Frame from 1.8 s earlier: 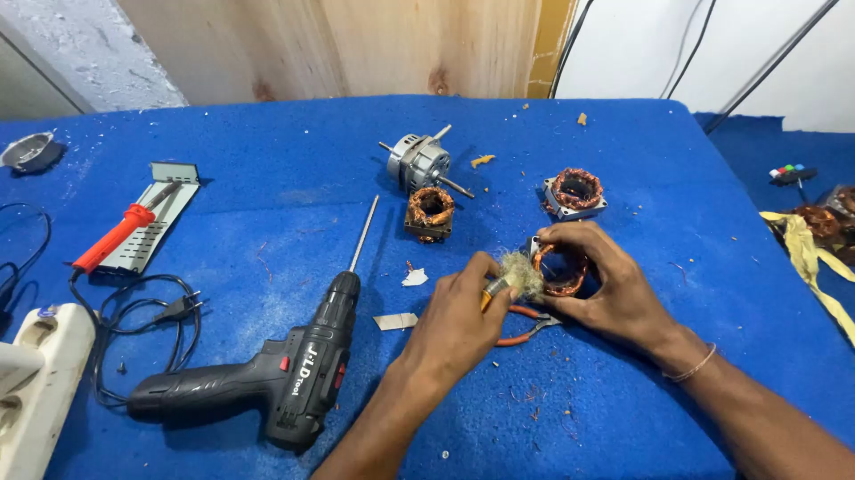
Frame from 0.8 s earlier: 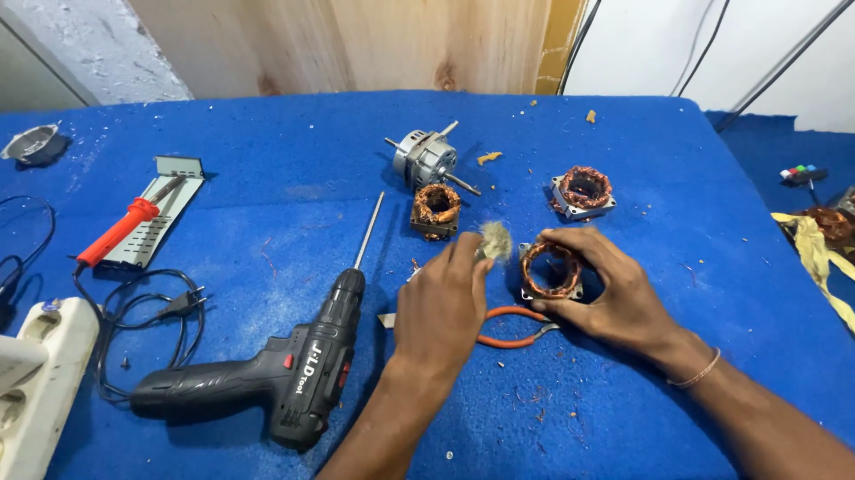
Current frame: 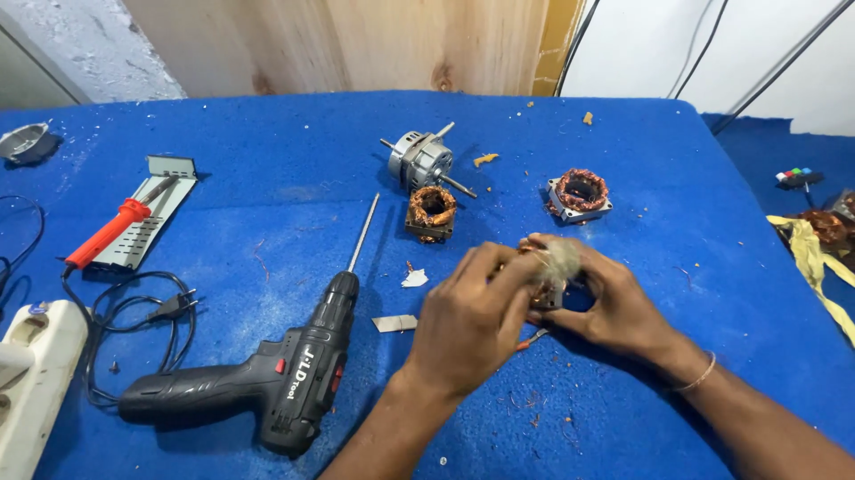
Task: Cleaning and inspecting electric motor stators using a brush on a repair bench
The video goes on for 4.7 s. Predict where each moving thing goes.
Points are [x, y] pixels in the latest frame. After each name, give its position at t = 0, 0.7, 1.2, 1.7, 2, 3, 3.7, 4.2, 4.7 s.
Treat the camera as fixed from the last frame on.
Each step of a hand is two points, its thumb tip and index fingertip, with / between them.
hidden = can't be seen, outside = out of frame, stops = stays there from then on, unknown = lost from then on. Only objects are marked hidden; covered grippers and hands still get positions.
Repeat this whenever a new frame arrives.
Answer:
copper-wound motor stator with square steel core: [545, 277] [548, 257] [552, 256] [554, 257] [556, 251] [552, 261] stops
frayed bristle brush with orange handle: [529, 272] [503, 286] [503, 274] [505, 267] [484, 267] [484, 279] [495, 273] [499, 266] [489, 268]
left hand: [526, 289]/[539, 273] [497, 300]/[510, 283] [505, 287]/[508, 264] [512, 277]/[513, 260] [482, 280]/[492, 262] [485, 291]/[490, 271] [498, 288]/[501, 268] [504, 278]/[505, 255] [492, 283]/[494, 260]
right hand: [531, 317]/[532, 253] [542, 289]/[558, 225] [534, 285]/[542, 222] [543, 278]/[547, 226] [546, 269]/[551, 223] [547, 276]/[547, 229] stops

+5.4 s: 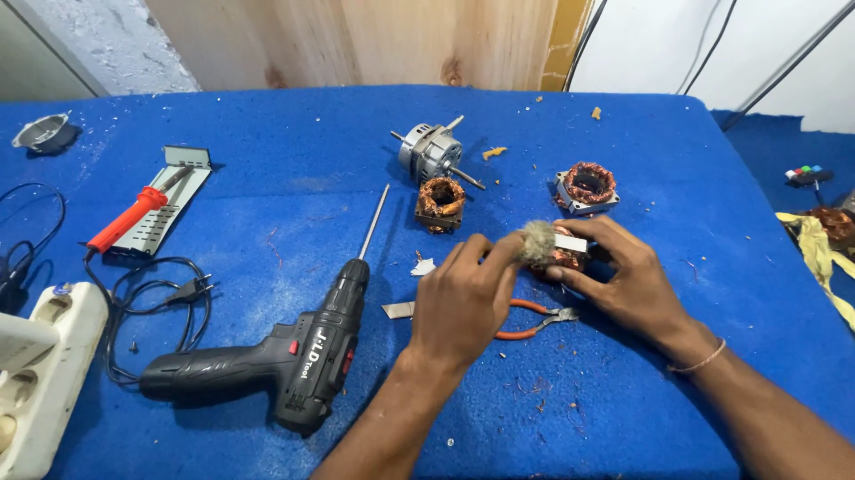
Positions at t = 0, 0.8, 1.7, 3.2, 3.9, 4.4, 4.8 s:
copper-wound motor stator with square steel core: [557, 253] [546, 258] [543, 248] [588, 240] [602, 257] [611, 251] [607, 260]
frayed bristle brush with orange handle: [513, 257] [511, 260] [533, 267] stops
left hand: [513, 266]/[518, 249] [495, 269]/[514, 242] [518, 285]/[534, 258] [519, 269]/[533, 251] [522, 277]/[541, 258] [549, 276]/[533, 250] [520, 268]/[538, 244]
right hand: [551, 273]/[552, 222] [546, 295]/[542, 228] [556, 281]/[550, 234] [595, 226]/[573, 231] [602, 239]/[568, 247] [613, 232]/[564, 233] [612, 221]/[561, 239]

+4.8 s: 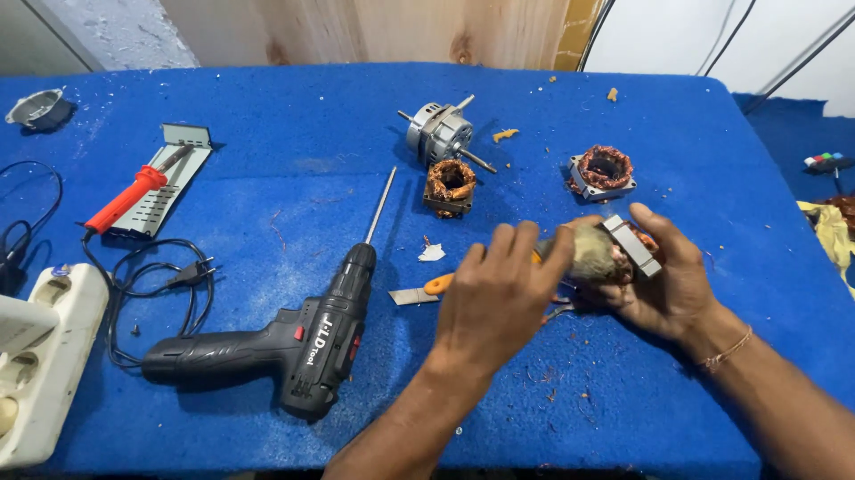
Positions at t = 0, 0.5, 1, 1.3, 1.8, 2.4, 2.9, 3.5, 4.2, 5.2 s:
copper-wound motor stator with square steel core: [628, 249] [629, 267] [621, 257] [608, 231] [606, 228] [611, 227] [614, 234] [625, 236] [631, 241] [625, 252]
frayed bristle brush with orange handle: [553, 257] [550, 262] [538, 262] [564, 260] [564, 267] [584, 275] [576, 278] [539, 256] [553, 273] [567, 271]
left hand: [538, 257]/[558, 232] [529, 264]/[548, 250] [535, 270]/[533, 260] [576, 271]/[568, 245] [575, 278]/[560, 262] [564, 276]/[582, 259] [555, 280]/[577, 264] [526, 252]/[533, 238] [537, 269]/[551, 251] [567, 279]/[572, 251]
right hand: [635, 208]/[579, 226] [632, 232]/[580, 244] [624, 221]/[572, 236] [631, 199]/[592, 214] [627, 214]/[579, 215] [638, 192]/[564, 234] [634, 198]/[582, 227] [633, 201]/[577, 223] [636, 205]/[556, 233] [629, 211]/[591, 239]

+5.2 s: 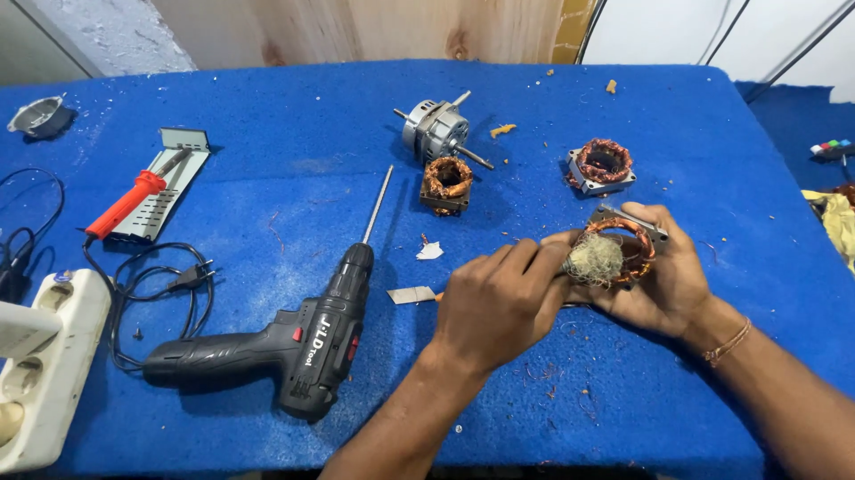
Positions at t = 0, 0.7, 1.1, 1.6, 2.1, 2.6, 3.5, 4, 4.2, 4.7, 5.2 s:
copper-wound motor stator with square steel core: [623, 245] [616, 243] [609, 247] [586, 267] [586, 270] [585, 269] [586, 272] [588, 273] [591, 273] [593, 278] [598, 270]
frayed bristle brush with orange handle: [564, 267] [553, 264] [547, 265] [532, 276] [527, 280] [528, 279] [526, 282] [525, 280] [527, 282] [530, 284] [534, 284]
left hand: [563, 275]/[567, 246] [553, 272]/[564, 234] [553, 274]/[557, 242] [531, 282]/[527, 269] [527, 285]/[526, 271] [528, 287]/[525, 272] [521, 290]/[523, 276] [526, 288]/[523, 275] [522, 289]/[522, 275] [524, 291]/[525, 275] [519, 296]/[530, 269]
right hand: [626, 204]/[588, 233] [626, 204]/[578, 227] [617, 207]/[570, 233] [594, 234]/[543, 264] [592, 239]/[539, 256] [591, 238]/[539, 257] [587, 243]/[540, 260] [587, 272]/[542, 254] [589, 272]/[543, 254] [595, 268]/[546, 255] [607, 260]/[553, 244]

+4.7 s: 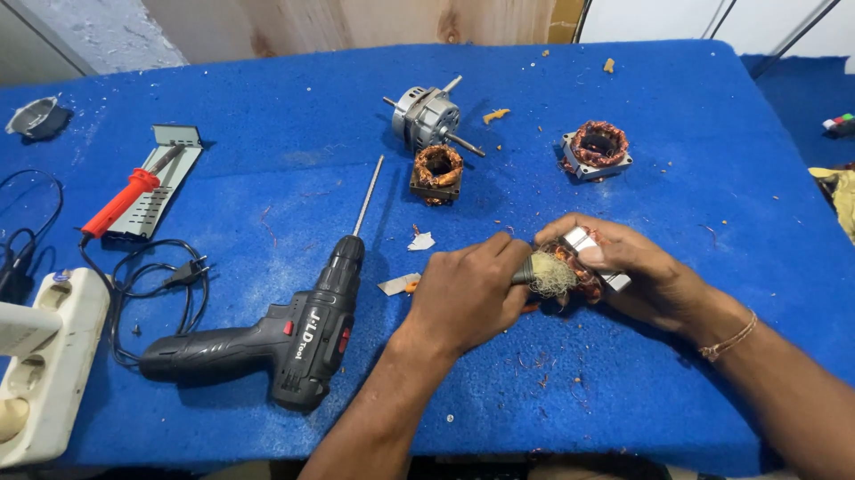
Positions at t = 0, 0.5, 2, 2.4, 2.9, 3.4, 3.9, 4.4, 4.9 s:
copper-wound motor stator with square steel core: [584, 267] [589, 258] [584, 267] [581, 271] [580, 282] [579, 282] [579, 282] [577, 282] [572, 284]
frayed bristle brush with orange handle: [522, 273] [527, 273] [518, 281] [517, 284] [513, 288] stops
left hand: [517, 280]/[518, 265] [512, 286]/[522, 258] [504, 293]/[508, 275] stops
right hand: [585, 257]/[537, 245] [597, 248]/[545, 233] [582, 260]/[538, 247] [574, 267]/[536, 248] [558, 300]/[529, 267] [558, 300]/[529, 270] [557, 302]/[529, 265] [555, 304]/[527, 264] [549, 313]/[523, 270]

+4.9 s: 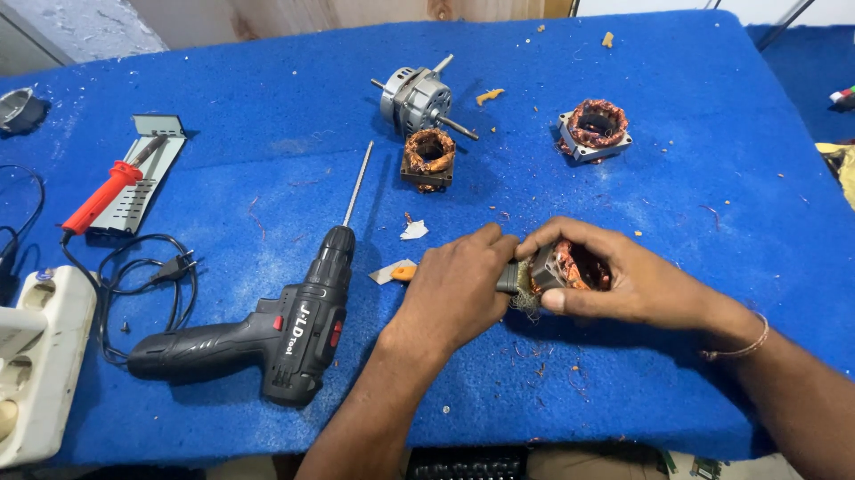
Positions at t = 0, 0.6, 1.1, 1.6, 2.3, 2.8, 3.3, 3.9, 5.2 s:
copper-wound motor stator with square steel core: [569, 272] [567, 281] [569, 281] [571, 280] [579, 269] [589, 244] [591, 246] [584, 247] [579, 253]
frayed bristle brush with orange handle: [506, 279] [507, 284] [506, 284] [508, 283] [509, 278] [508, 260] [506, 263] [508, 262] [511, 272]
right hand: [545, 303]/[518, 258] [539, 319]/[516, 269] [541, 320]/[519, 271] [543, 320]/[515, 267] [566, 285]/[529, 250] [591, 232]/[552, 219] [595, 233]/[551, 219] [590, 235]/[548, 220] [585, 236]/[543, 226]

